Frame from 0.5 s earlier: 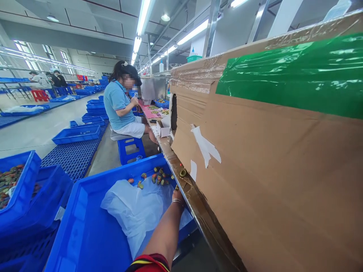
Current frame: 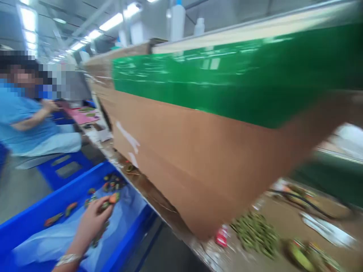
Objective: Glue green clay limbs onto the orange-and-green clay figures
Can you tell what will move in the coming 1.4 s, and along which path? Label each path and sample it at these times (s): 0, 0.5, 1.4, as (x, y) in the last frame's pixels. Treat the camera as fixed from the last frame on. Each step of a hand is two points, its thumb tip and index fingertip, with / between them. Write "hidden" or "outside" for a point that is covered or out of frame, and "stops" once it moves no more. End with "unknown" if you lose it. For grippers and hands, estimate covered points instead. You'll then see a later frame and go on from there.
bunch of orange-and-green clay figures: (108, 202) outside outside
left hand: (115, 200)/(114, 199) outside outside

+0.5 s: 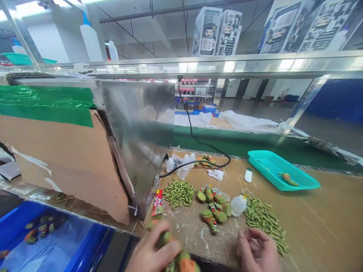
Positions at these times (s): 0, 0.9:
bunch of orange-and-green clay figures: (173, 253) (227, 217)
left hand: (170, 261)/(178, 254) (232, 231)/(236, 210)
right hand: (238, 233)/(246, 230) (239, 210)/(241, 202)

